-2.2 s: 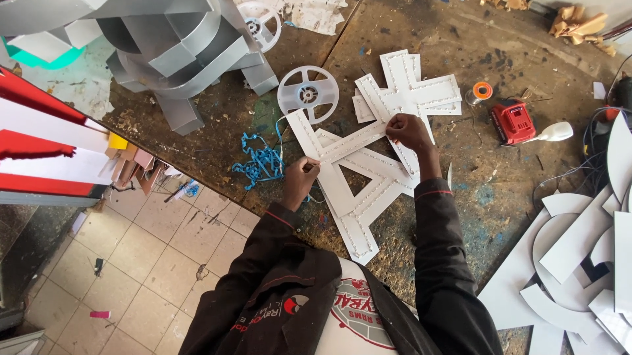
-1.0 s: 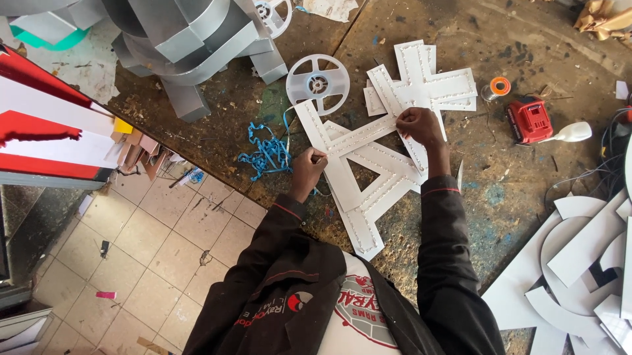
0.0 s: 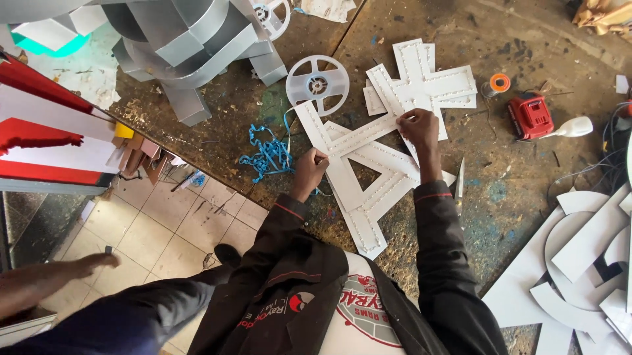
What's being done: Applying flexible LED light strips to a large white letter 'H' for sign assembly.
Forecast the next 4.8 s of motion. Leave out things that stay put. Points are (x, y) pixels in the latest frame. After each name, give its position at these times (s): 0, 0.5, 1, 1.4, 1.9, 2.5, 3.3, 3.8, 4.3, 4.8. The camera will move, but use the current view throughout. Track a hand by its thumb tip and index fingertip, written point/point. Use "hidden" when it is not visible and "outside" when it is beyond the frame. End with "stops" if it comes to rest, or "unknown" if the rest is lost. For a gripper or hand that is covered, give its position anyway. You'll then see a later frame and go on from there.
white flexible LED strip: (329, 154) (329, 155) (330, 156) (328, 157) (326, 164) (248, 161) (294, 153) (301, 150) (298, 156) (302, 175)
tangled blue backing tape: (268, 155) (268, 155) (268, 155) (268, 155) (268, 155) (264, 160) (270, 136) (251, 142) stops
left hand: (325, 160)/(325, 159) (325, 160)/(325, 160) (325, 160)/(325, 160) (324, 160)/(324, 161) (323, 169)/(324, 159) (239, 192)/(240, 188) (266, 147)/(271, 141) (296, 153)/(305, 155) (297, 155)/(298, 158) (309, 185)/(304, 197)
right hand: (401, 121)/(401, 120) (398, 121)/(401, 120) (392, 144)/(396, 124) (345, 169)/(338, 150) (332, 169)/(334, 152) (334, 165)/(340, 147) (314, 164)/(323, 153) (311, 154)/(313, 154) (321, 155)/(328, 132) (326, 173)/(315, 170)

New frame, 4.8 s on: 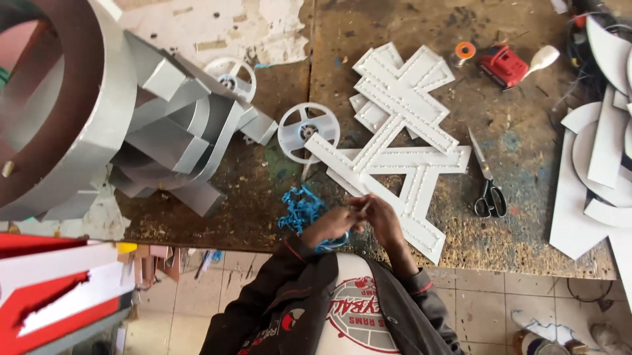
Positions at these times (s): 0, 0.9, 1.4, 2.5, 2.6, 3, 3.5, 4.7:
white flexible LED strip: (351, 209) (372, 208) (386, 200) (389, 201) stops
tangled blue backing tape: (302, 209) (343, 240) (340, 238) (353, 236) (355, 236) (363, 236) (373, 228) (371, 239)
white plastic reel: (308, 132) (280, 193) (282, 192) (289, 193) stops
left hand: (365, 215)/(361, 228) (354, 194)/(358, 189) (378, 186)/(375, 184) (373, 189)/(369, 185) (372, 189)/(369, 185) (371, 186)/(369, 183) stops
right hand: (371, 196)/(359, 198) (396, 204)/(384, 197) (400, 207)/(387, 204) (407, 212)/(400, 227) (405, 211)/(400, 222) (410, 214)/(410, 217) (416, 207)/(413, 219) (408, 225)/(412, 224)

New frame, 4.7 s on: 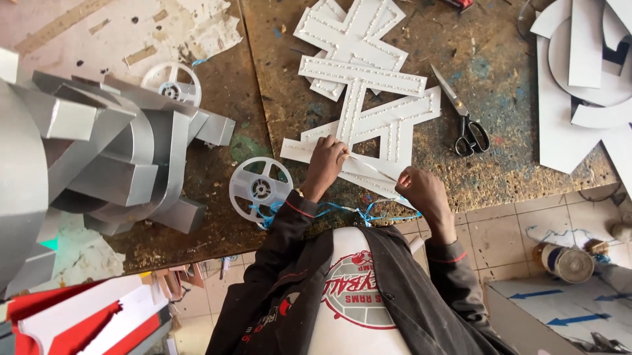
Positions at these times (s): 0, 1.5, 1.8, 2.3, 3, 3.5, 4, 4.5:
tangled blue backing tape: (360, 212) (388, 203) (397, 203) (398, 200) (393, 194) (399, 196) (405, 186) (408, 181)
left hand: (346, 155)/(345, 155) (347, 158)/(344, 156) (348, 158)/(345, 157) (347, 157)/(344, 156) (346, 159)/(343, 157) (348, 158)/(349, 156) (346, 166)/(352, 156) (346, 177)/(352, 155)
right hand: (395, 187)/(400, 185) (415, 176)/(409, 173) (418, 172)/(414, 179) (413, 179)/(416, 177) (421, 166)/(427, 184) (424, 173)/(428, 185) (424, 172)/(430, 173) (422, 173)/(429, 173)

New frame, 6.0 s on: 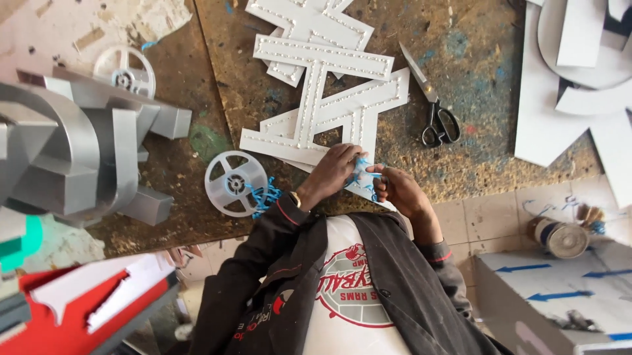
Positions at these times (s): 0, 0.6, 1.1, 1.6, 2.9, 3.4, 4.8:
white flexible LED strip: (365, 172) (360, 161) (358, 143) (350, 147) (352, 150) (346, 146) (349, 168)
tangled blue backing tape: (363, 176) (355, 160) (273, 203) (272, 206) (271, 206) (271, 209) (276, 201)
left hand: (364, 175)/(363, 157) (348, 155)/(351, 142) (369, 171)/(373, 166) (351, 147)/(351, 141) (360, 149)/(357, 155) (356, 151)/(352, 150) (322, 224)/(312, 210)
right hand: (382, 167)/(372, 173) (380, 170)/(372, 173) (352, 140)/(361, 139) (355, 141)/(353, 147) (362, 157)/(356, 152) (350, 143)/(344, 141) (353, 144)/(349, 143)

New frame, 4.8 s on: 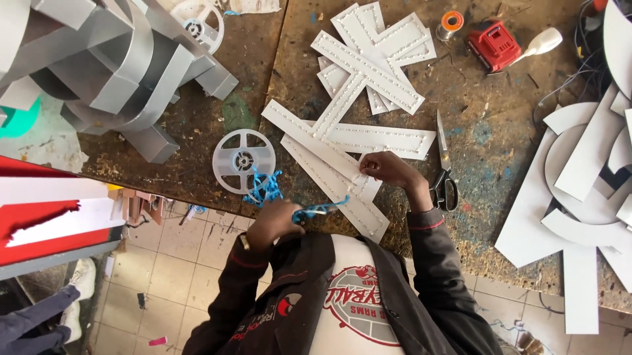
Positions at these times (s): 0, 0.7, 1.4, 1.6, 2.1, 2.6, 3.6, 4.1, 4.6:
white flexible LED strip: (351, 192) (357, 177) (358, 180) (357, 179) (356, 175) (359, 175) (355, 188) (353, 184) (347, 181)
left hand: (303, 232)/(300, 216) (352, 186)/(348, 184) (356, 186)/(356, 186) (350, 182)/(353, 183) (351, 176)/(351, 193) (360, 177)/(352, 192) (358, 184)/(353, 185) (352, 186)/(353, 182) (343, 188)/(345, 167)
right hand: (365, 173)/(361, 171) (363, 173)/(360, 170) (364, 172)/(360, 168) (365, 173)/(360, 168) (363, 171)/(360, 166) (365, 170)/(365, 165) (355, 191)/(364, 170) (356, 187)/(367, 168) (362, 182)/(362, 159)

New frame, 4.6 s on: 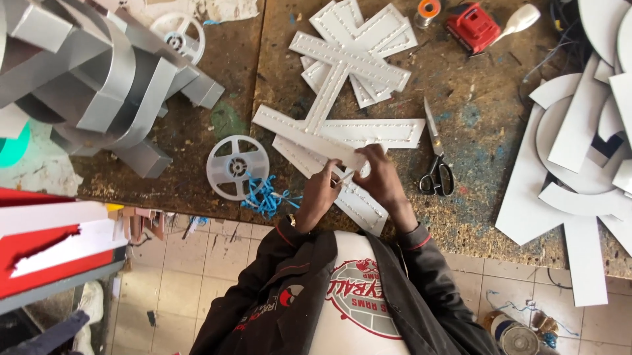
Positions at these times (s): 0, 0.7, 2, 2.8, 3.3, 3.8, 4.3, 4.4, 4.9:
large white letter H: (327, 97) (345, 89) (341, 91) (341, 90) (320, 89) (328, 91) (336, 97) (336, 97) (343, 98)
white flexible LED strip: (342, 175) (325, 161) (357, 169) (342, 158) (302, 171) (316, 159) (343, 172) (344, 170) (358, 163)
tangled blue backing tape: (267, 197) (246, 190) (249, 191) (270, 174) (252, 178) (243, 178) (244, 187) stops
left hand: (339, 183)/(338, 162) (223, 182)/(206, 169) (351, 174)/(347, 171) (254, 157)/(253, 158) (244, 138)/(246, 130) (184, 121)/(178, 121) (228, 146)/(218, 138) (297, 150)/(292, 147) (337, 163)/(336, 164)
right hand: (356, 174)/(354, 151) (389, 161)/(393, 138) (378, 159)/(389, 141) (385, 156)/(387, 142) (323, 172)/(326, 153) (350, 165)/(339, 154) (367, 169)/(360, 163) (366, 170)/(359, 164) (381, 170)/(375, 160)

